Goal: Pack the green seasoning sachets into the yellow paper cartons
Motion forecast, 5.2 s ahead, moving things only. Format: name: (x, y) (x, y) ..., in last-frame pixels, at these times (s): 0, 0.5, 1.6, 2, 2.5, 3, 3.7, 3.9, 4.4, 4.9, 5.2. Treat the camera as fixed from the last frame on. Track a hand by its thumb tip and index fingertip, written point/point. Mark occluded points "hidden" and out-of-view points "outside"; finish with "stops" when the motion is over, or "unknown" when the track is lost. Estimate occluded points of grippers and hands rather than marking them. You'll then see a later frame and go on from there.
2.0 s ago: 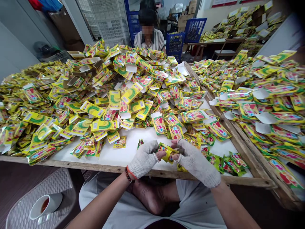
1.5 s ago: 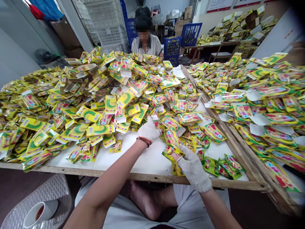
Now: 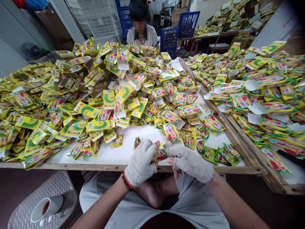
yellow paper carton: (171, 132) (171, 132) (171, 132) (171, 132) (171, 132) (171, 132) (171, 132) (171, 132) (171, 132) (172, 134) (167, 147)
bunch of green and yellow sachets: hidden hidden (156, 148) (161, 147) (158, 149) (161, 154) (160, 148) (169, 147) (176, 149) (182, 146) (185, 145)
left hand: (154, 163)/(160, 143) (162, 152)/(160, 149) (154, 146)/(150, 147) (159, 150)/(157, 153) (160, 149)/(156, 148) (163, 150)/(159, 153) (162, 146)/(159, 145) (167, 146)/(164, 145) (173, 150)/(173, 146) (168, 141)/(176, 132) (166, 154)/(166, 139)
right hand: (167, 160)/(166, 165) (171, 151)/(173, 156) (156, 148)/(154, 147) (163, 143)/(161, 149) (186, 140)/(183, 136) (192, 144)/(191, 138) (195, 138)/(192, 138) (180, 145)/(177, 142) (177, 150)/(174, 144) unknown

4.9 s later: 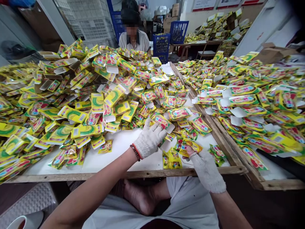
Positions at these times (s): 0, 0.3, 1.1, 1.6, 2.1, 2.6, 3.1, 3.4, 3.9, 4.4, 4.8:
yellow paper carton: (162, 138) (156, 151) (155, 154) (154, 158) outside hidden hidden hidden hidden hidden hidden
yellow paper carton: (162, 122) (162, 122) (162, 122) (162, 122) (162, 122) (162, 122) (162, 122) (162, 122) (162, 122) (169, 129) (166, 144)
bunch of green and yellow sachets: (171, 150) (174, 148) (163, 150) hidden hidden hidden hidden hidden hidden hidden hidden
bunch of green and yellow sachets: hidden hidden hidden hidden hidden (144, 142) (144, 148) (155, 154) (157, 151) (194, 137) (179, 145)
left hand: (158, 145)/(166, 136) (156, 158)/(156, 143) (154, 163)/(154, 146) (153, 158)/(151, 156) (150, 126)/(151, 119) (142, 138)/(140, 141) (143, 141)/(140, 147) (154, 147)/(154, 149) (159, 152)/(155, 144) (165, 134)/(171, 124) (163, 151)/(164, 138)

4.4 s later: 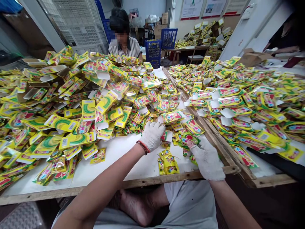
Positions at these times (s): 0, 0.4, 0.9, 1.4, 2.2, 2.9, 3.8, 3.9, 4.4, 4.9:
yellow paper carton: (162, 135) (159, 151) (156, 158) (159, 161) (151, 160) hidden hidden hidden hidden hidden
bunch of green and yellow sachets: (188, 140) (174, 149) (171, 155) (168, 159) hidden hidden hidden hidden hidden hidden
bunch of green and yellow sachets: hidden hidden hidden hidden hidden hidden (181, 157) (181, 158) (162, 156) (155, 160)
left hand: (160, 139)/(165, 128) (158, 157)/(158, 143) (158, 163)/(157, 149) (156, 169)/(159, 151) (150, 163)/(144, 147) (157, 150)/(154, 139) (163, 154)/(162, 150) (164, 154)/(164, 153) (160, 153)/(160, 154) (158, 164)/(155, 161)
right hand: (188, 140)/(187, 137) (175, 146)/(174, 145) (172, 151)/(169, 150) (168, 157)/(165, 159) (160, 157)/(165, 165) unknown

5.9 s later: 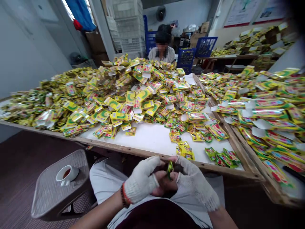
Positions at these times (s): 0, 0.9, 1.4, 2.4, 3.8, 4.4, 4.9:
yellow paper carton: (125, 109) (125, 109) (125, 109) (125, 109) (125, 109) (152, 138) (155, 141)
bunch of green and yellow sachets: (170, 169) (169, 162) (169, 147) (175, 138) (168, 140) (172, 137) (166, 137)
left hand: (162, 171)/(163, 171) (168, 158)/(166, 160) (167, 145)/(164, 148) (172, 136)/(169, 139) (139, 123)/(140, 119) (155, 135)/(153, 129) (154, 142)/(155, 134)
right hand: (172, 172)/(168, 159) (174, 160)/(175, 164) (170, 152)/(172, 156) (176, 136)/(176, 137) (169, 138)/(169, 137) (173, 134)/(174, 133) (165, 134)/(165, 135)

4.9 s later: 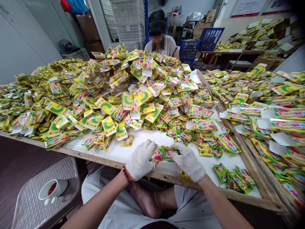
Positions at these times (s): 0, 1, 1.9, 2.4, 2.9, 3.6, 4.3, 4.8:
yellow paper carton: (157, 155) (165, 159) outside hidden hidden hidden hidden hidden
yellow paper carton: (135, 108) (135, 108) (135, 108) (135, 108) (135, 108) (143, 120) (167, 148) (168, 153)
yellow paper carton: (154, 113) (154, 113) (154, 113) (154, 113) (154, 113) (154, 113) (165, 135) (164, 138)
bunch of green and yellow sachets: hidden hidden hidden (174, 149) (180, 159) (177, 152) (195, 151) (191, 148)
left hand: (156, 160)/(157, 148) (162, 163)/(166, 149) (183, 154)/(182, 150) (174, 149)/(175, 147) (181, 156)/(178, 152) (139, 128)/(140, 128) (166, 151)/(170, 151) (169, 159)/(166, 147)
right hand: (170, 150)/(169, 149) (170, 162)/(165, 158) (241, 142)/(231, 136) (209, 154)/(211, 153) (183, 159)/(183, 149) (176, 151)/(176, 152) (195, 152)/(192, 147) (190, 148)/(189, 147)

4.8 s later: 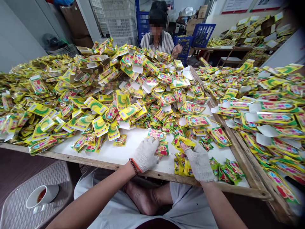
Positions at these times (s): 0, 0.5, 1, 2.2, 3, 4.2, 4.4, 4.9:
yellow paper carton: (162, 150) (162, 156) (162, 154) (164, 159) (164, 159) (161, 156) (160, 156) (220, 135)
bunch of green and yellow sachets: (183, 144) (175, 153) (178, 151) (175, 156) (173, 157) hidden hidden hidden
left hand: (162, 156)/(159, 145) (160, 162)/(161, 148) (162, 163)/(162, 147) (161, 167)/(163, 151) (161, 168)/(163, 151) (162, 155)/(157, 149) (162, 156)/(156, 149) (176, 140)/(174, 135)
right hand: (182, 144)/(181, 144) (176, 152)/(177, 152) (177, 152)/(175, 151) (173, 158)/(172, 156) (173, 156)/(175, 159) (169, 160)/(169, 166) (171, 157)/(172, 163) (230, 145)/(230, 150)

